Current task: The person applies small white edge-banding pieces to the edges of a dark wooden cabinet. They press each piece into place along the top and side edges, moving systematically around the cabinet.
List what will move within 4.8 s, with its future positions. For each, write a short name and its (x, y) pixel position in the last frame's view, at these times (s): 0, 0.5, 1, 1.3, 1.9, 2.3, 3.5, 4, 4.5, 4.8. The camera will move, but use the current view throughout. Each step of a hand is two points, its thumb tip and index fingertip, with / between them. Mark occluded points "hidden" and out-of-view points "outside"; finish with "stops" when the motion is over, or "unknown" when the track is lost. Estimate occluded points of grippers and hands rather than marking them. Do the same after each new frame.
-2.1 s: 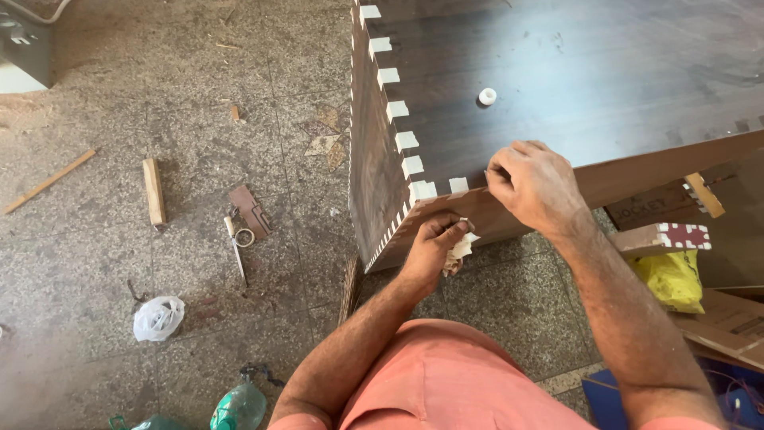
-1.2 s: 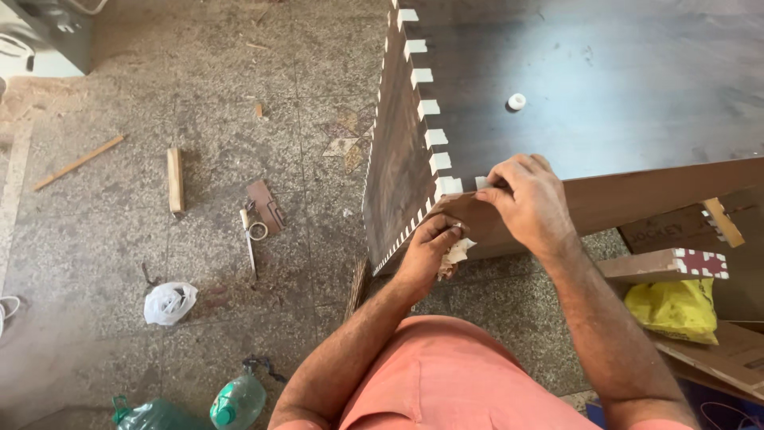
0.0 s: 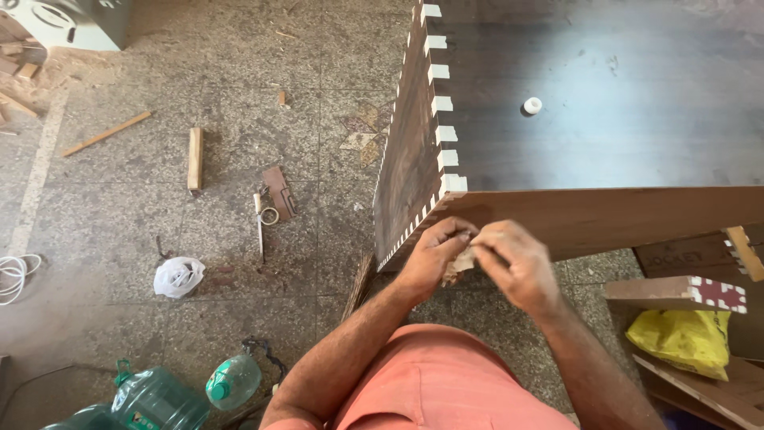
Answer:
crumpled wad of masking tape: (460, 263) (457, 267) (391, 240) (374, 264) (298, 339) (322, 405) hidden hidden hidden hidden
straw broom: (359, 287) (359, 287) (359, 287) (359, 287) (359, 287) (359, 287) (139, 384) (176, 197) (227, 107) (251, 67)
white tape piece: (458, 183) (486, 182) (493, 206) (440, 232) hidden hidden hidden hidden hidden hidden
left hand: (464, 234)/(475, 232) (461, 247)/(468, 249) (396, 218)/(404, 220) (381, 240)/(390, 240) (293, 327)/(299, 319) (309, 390)/(314, 388) (292, 364)/(293, 361) (277, 312)/(281, 307) (254, 257)/(261, 254) (262, 203)/(261, 211)
right hand: (480, 240)/(481, 235) (477, 203)/(492, 192) (513, 220)/(520, 222) (460, 262)/(467, 261) (305, 294)/(297, 283) (304, 326)/(288, 316) (254, 339)/(248, 337) (237, 237)/(237, 236) (191, 71)/(197, 71) (199, 127)/(206, 127)

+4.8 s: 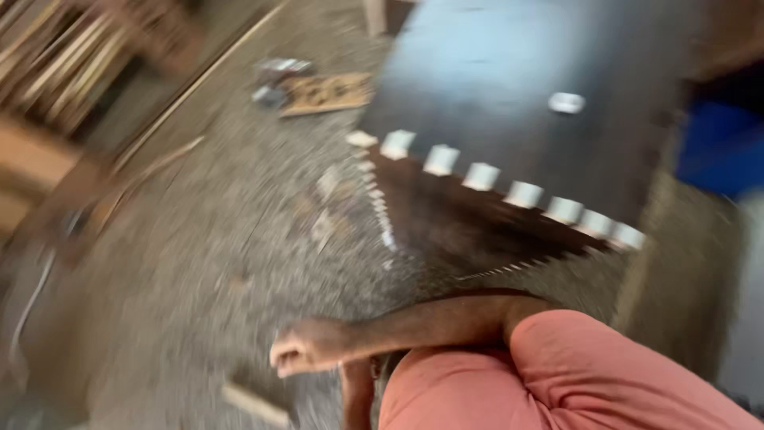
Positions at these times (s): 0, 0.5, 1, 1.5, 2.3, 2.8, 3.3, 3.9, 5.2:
crumpled wad of masking tape: hidden (446, 291) (505, 300) (512, 298) (513, 296) (531, 285) (504, 281) (503, 283) (511, 275)
straw broom: (274, 289) (180, 205) stops
white tape piece: (625, 236) (625, 236) (726, 189) (723, 180) (679, 209) hidden hidden hidden hidden
left hand: (363, 342)/(370, 346) (463, 268)/(469, 270) (524, 275)/(529, 276) (531, 274)/(535, 272) (531, 263)/(536, 270) (547, 256)/(555, 255) (520, 254)/(527, 254) (518, 257)/(524, 257) (527, 242)/(535, 248)
right hand: (280, 374)/(277, 366) (588, 208)/(601, 191) (615, 203)/(630, 188) (621, 190)/(634, 183) (632, 218)/(633, 218) (612, 218)/(625, 211) (643, 181)/(636, 195) (620, 199)/(636, 183) (605, 188)/(626, 175)

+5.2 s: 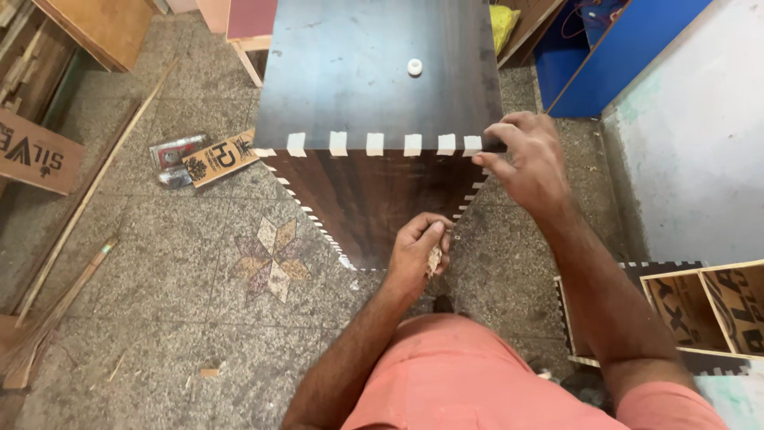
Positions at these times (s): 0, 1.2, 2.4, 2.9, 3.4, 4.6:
crumpled wad of masking tape: (434, 259) (364, 266) (355, 267) (359, 276) (366, 260) (351, 255)
white tape piece: (473, 145) (429, 187) hidden hidden hidden hidden
white tape piece: (446, 145) (446, 145) (403, 169) (392, 181) (372, 229) hidden
white tape piece: (412, 145) (412, 145) (412, 145) (412, 145) (412, 145) (365, 174)
left hand: (438, 226)/(447, 228) (384, 241)/(390, 251) (371, 244)/(374, 253) (375, 251)/(381, 258) (367, 229)/(388, 245) (360, 230)/(368, 233)
right hand: (480, 160)/(492, 145) (447, 190)/(460, 191) (411, 185)/(429, 171) (409, 182)/(418, 178) (394, 232)/(397, 224) (369, 177)/(380, 168)

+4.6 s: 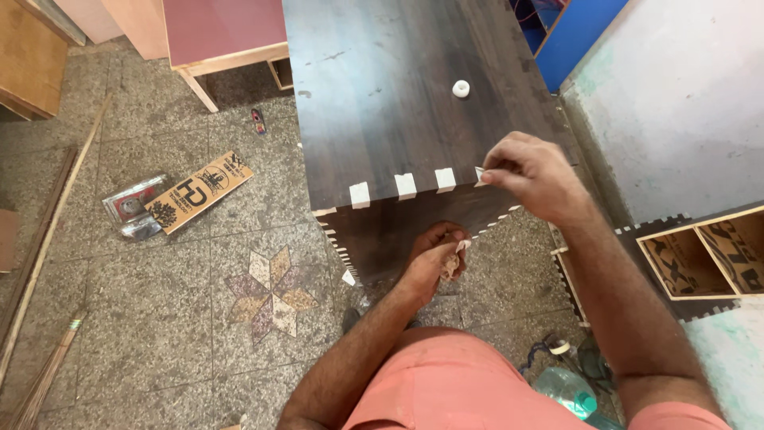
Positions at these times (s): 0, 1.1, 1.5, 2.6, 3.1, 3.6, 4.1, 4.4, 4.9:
crumpled wad of masking tape: (452, 263) (450, 247) (442, 253) (436, 244) (420, 247) (425, 250) (429, 249) (424, 241) (419, 236)
white tape piece: (445, 179) (445, 179) (463, 139) (426, 212) hidden hidden hidden hidden hidden
white tape piece: (406, 185) (406, 185) (406, 185) (406, 185) (432, 139) (430, 147) (435, 156) (412, 228) hidden
small white tape scrap: hidden hidden hidden hidden hidden hidden hidden (442, 166) (429, 181)
left hand: (459, 235)/(466, 238) (452, 224)/(458, 228) (454, 234)/(459, 239) (449, 216)/(458, 219) (425, 228)/(434, 223) (437, 233)/(442, 232) (437, 224)/(444, 228) (414, 205)/(440, 227) (404, 202)/(431, 216)
right hand: (483, 178)/(489, 169) (453, 179)/(468, 149) (474, 168)/(487, 151) (446, 219)/(445, 214) (436, 164)/(452, 144) (445, 162)/(458, 153) (461, 157)/(467, 158) (439, 219)/(441, 216) (425, 185)/(432, 183)

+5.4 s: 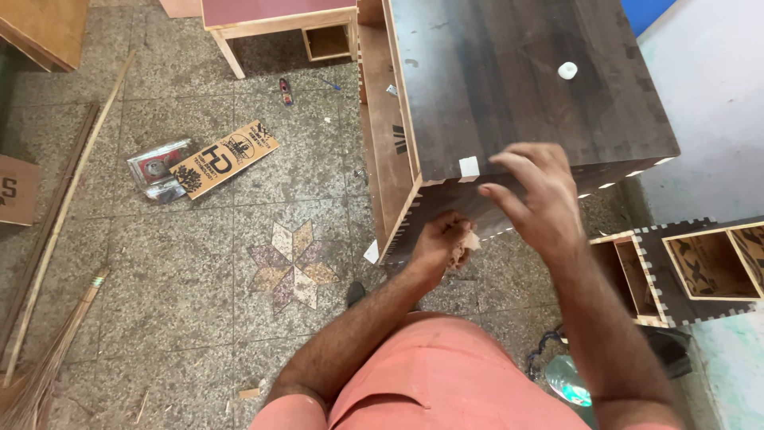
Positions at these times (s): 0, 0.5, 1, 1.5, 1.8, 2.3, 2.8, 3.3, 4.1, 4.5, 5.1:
crumpled wad of masking tape: (463, 248) (463, 251) (462, 247) (443, 259) (414, 257) (333, 214) (323, 209) stops
white tape piece: (469, 168) (481, 175) (472, 184) hidden hidden hidden hidden hidden hidden hidden hidden
small white tape scrap: hidden hidden hidden hidden hidden hidden hidden (459, 213) (469, 215) (463, 219) (482, 240)
left hand: (467, 224)/(473, 229) (468, 227)/(473, 233) (462, 221)/(471, 225) (457, 227)/(463, 233) (425, 238)/(430, 241) (354, 201)/(357, 208) (342, 201)/(344, 208) stops
right hand: (482, 190)/(493, 168) (480, 189)/(492, 170) (482, 182)/(486, 179) (458, 251)/(458, 241) (483, 234)/(493, 226) (429, 195)/(470, 207) (441, 199)/(456, 215) (454, 215)/(462, 216) (434, 205)/(465, 217) (444, 207)/(470, 224) (460, 228)/(478, 236)

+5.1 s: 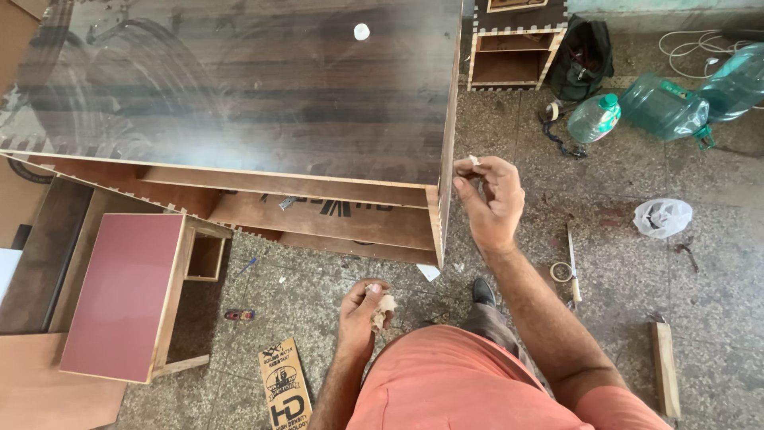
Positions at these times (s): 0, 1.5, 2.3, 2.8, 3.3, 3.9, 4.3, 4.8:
crumpled wad of masking tape: (383, 312) (394, 266) (411, 262) (401, 265) (417, 268) (434, 282) (416, 287) (421, 297)
left hand: (377, 286)/(387, 288) (389, 234)/(402, 240) (409, 242)/(414, 238) (399, 248)/(405, 245) (415, 248)/(422, 243) (428, 261)/(436, 256) (404, 261)/(416, 255) (413, 279)/(422, 277)
right hand: (453, 178)/(470, 163) (447, 215)/(444, 202) (424, 167)/(437, 149) (426, 166)/(442, 154) (451, 164)/(458, 148) (449, 210)/(454, 203) (431, 287)/(425, 269) (448, 287)/(444, 275)

